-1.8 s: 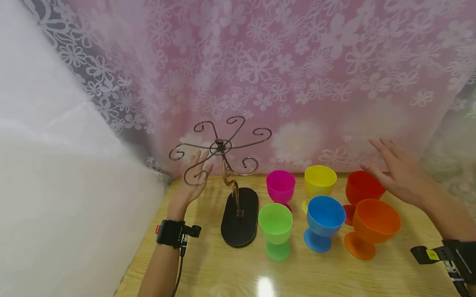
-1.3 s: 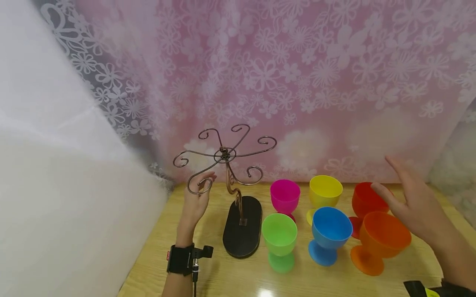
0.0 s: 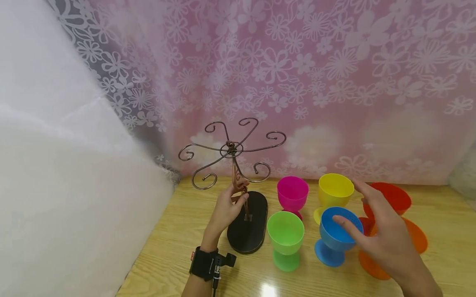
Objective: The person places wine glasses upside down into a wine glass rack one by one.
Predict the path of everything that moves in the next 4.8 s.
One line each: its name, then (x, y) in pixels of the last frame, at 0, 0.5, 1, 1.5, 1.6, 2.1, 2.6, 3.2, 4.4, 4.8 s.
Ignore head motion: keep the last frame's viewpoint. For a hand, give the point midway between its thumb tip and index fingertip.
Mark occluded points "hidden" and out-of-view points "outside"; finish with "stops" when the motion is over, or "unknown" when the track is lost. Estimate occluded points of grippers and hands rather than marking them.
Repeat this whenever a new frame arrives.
green plastic wine glass: (286, 238) (286, 238) (286, 238) (286, 238) (286, 237) (284, 241) (295, 223) (305, 212) (287, 212) (290, 217)
left hand: (252, 188) (251, 188) (251, 187) (252, 187) (252, 187) (254, 188) (244, 202) (282, 221) (279, 198) (281, 202)
right hand: (345, 201) (303, 220) (290, 227) (287, 228) (287, 228) (284, 231) (304, 219) (322, 217) (307, 217) (303, 222)

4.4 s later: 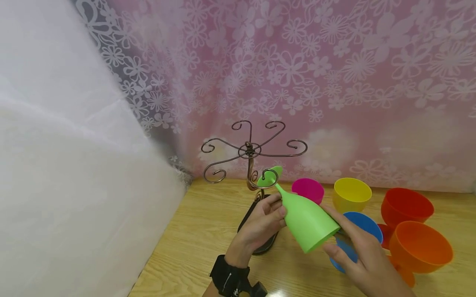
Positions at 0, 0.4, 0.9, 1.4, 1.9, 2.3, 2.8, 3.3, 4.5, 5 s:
green plastic wine glass: (301, 215) (304, 221) (307, 229) (319, 213) (309, 206) (294, 204) (280, 201) (270, 207) (274, 201) (269, 202)
left hand: (294, 201) (296, 205) (303, 214) (279, 211) (262, 194) (264, 190) stops
right hand: (323, 221) (318, 226) (316, 230) (325, 220) (317, 214) (303, 211) (288, 206) (276, 215) (279, 207) (280, 208)

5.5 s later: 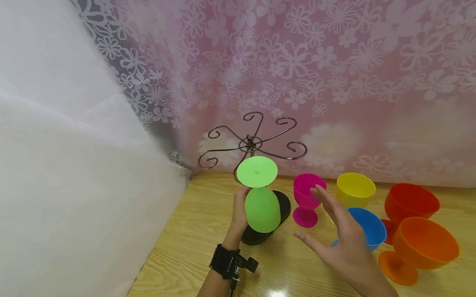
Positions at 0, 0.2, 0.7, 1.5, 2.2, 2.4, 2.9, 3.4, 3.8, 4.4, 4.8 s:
blue plastic wine glass: (361, 234) (361, 234) (361, 234) (354, 236) (347, 239) (346, 239) (331, 230) (323, 224) (316, 216) (304, 217) (306, 214)
left hand: (265, 189) (263, 190) (265, 183) (273, 197) (266, 188) (266, 189) (264, 190) (266, 219) (284, 226) (295, 210) (297, 207)
right hand: (308, 209) (333, 205) (366, 206) (360, 221) (352, 230) (350, 231) (341, 226) (335, 222) (332, 219) (321, 222) (322, 219)

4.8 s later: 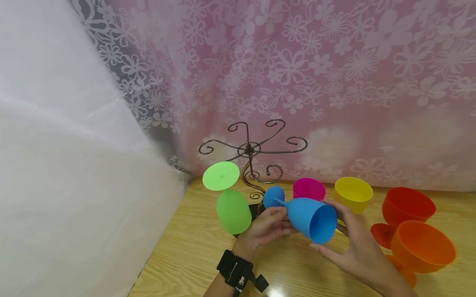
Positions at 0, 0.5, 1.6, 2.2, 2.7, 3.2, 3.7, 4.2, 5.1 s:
blue plastic wine glass: (305, 216) (305, 221) (313, 227) (317, 210) (304, 206) (297, 206) (290, 205) (287, 209) (274, 213)
left hand: (296, 210) (298, 211) (302, 217) (280, 214) (260, 203) (266, 192) stops
right hand: (321, 222) (320, 220) (321, 236) (324, 220) (313, 217) (308, 216) (301, 218) (294, 222) (280, 228)

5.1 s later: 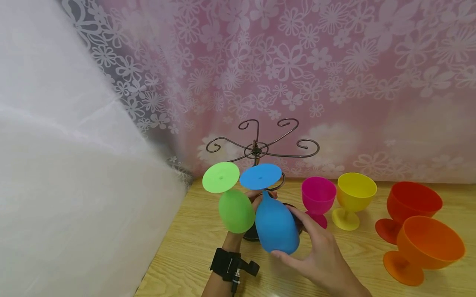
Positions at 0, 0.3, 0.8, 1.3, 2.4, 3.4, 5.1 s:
blue plastic wine glass: (274, 217) (278, 219) (284, 210) (283, 210) (244, 212) stops
orange plastic wine glass: (424, 247) (424, 247) (424, 247) (424, 247) (424, 247) (425, 248) (365, 234)
left hand: (270, 193) (272, 193) (272, 194) (271, 193) (264, 194) (264, 194) (269, 218)
right hand: (282, 228) (285, 228) (292, 222) (293, 217) (443, 200) (430, 233) (373, 230)

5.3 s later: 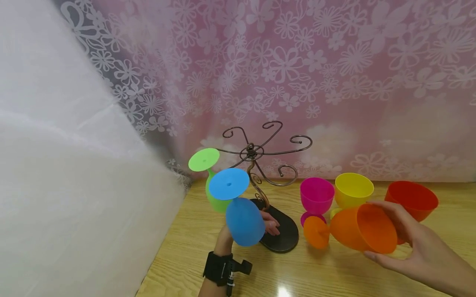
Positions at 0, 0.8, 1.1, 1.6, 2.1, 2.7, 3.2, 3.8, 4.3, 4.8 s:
orange plastic wine glass: (356, 229) (329, 214) (321, 215) (317, 216) (315, 214) (316, 220) (316, 224) (318, 226) (322, 214) (330, 201)
left hand: (280, 223) (302, 233) (304, 215) (307, 209) (304, 206) (304, 206) (305, 209) (304, 214) (280, 222) (274, 208)
right hand: (368, 227) (348, 220) (338, 223) (334, 224) (331, 223) (328, 223) (325, 230) (324, 234) (327, 222) (336, 211)

